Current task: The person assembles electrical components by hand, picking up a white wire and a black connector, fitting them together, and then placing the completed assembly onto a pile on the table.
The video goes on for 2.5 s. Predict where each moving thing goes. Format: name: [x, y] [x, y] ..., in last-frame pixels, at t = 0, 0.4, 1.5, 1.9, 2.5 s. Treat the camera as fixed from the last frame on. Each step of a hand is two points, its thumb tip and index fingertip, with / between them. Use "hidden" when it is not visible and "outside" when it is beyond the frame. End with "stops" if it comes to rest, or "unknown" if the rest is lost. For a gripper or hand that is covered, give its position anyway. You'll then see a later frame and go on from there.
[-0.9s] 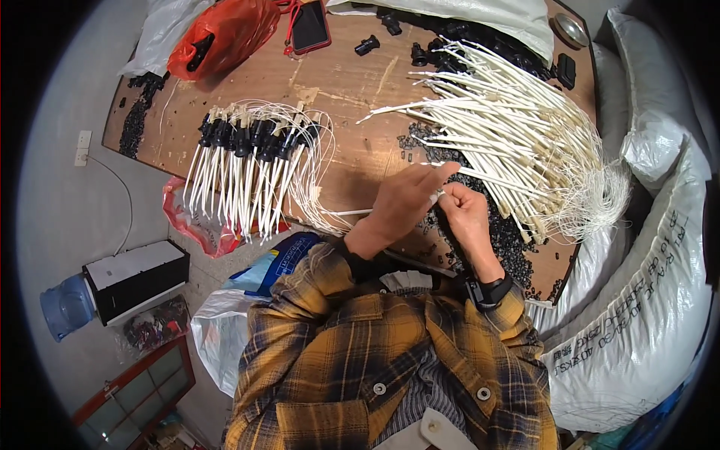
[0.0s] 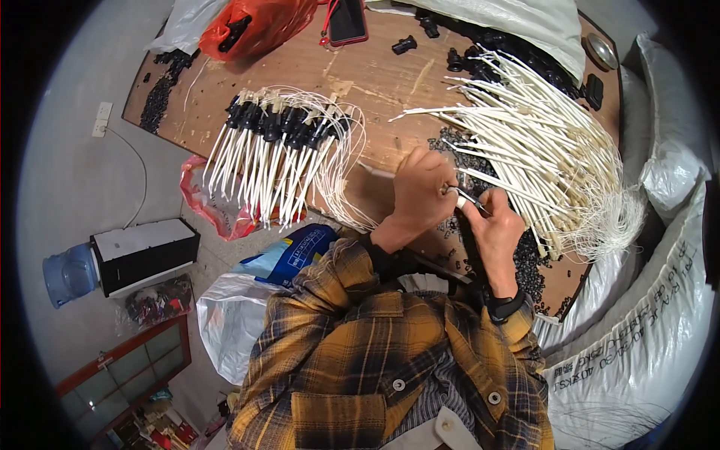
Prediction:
white sleeved wire: [403, 178] [395, 181] [364, 196] [426, 241] [423, 235]
black plastic connector: [476, 204] [468, 204] [443, 205] [402, 251] [407, 249]
left hand: [446, 188]/[447, 183] [457, 195]/[467, 188] [426, 209]/[427, 198] [395, 255]/[407, 246] [406, 250]/[414, 259]
right hand: [474, 200]/[481, 194] [476, 208]/[476, 199] [435, 211]/[439, 203] [410, 252]/[411, 243] [411, 247]/[414, 248]

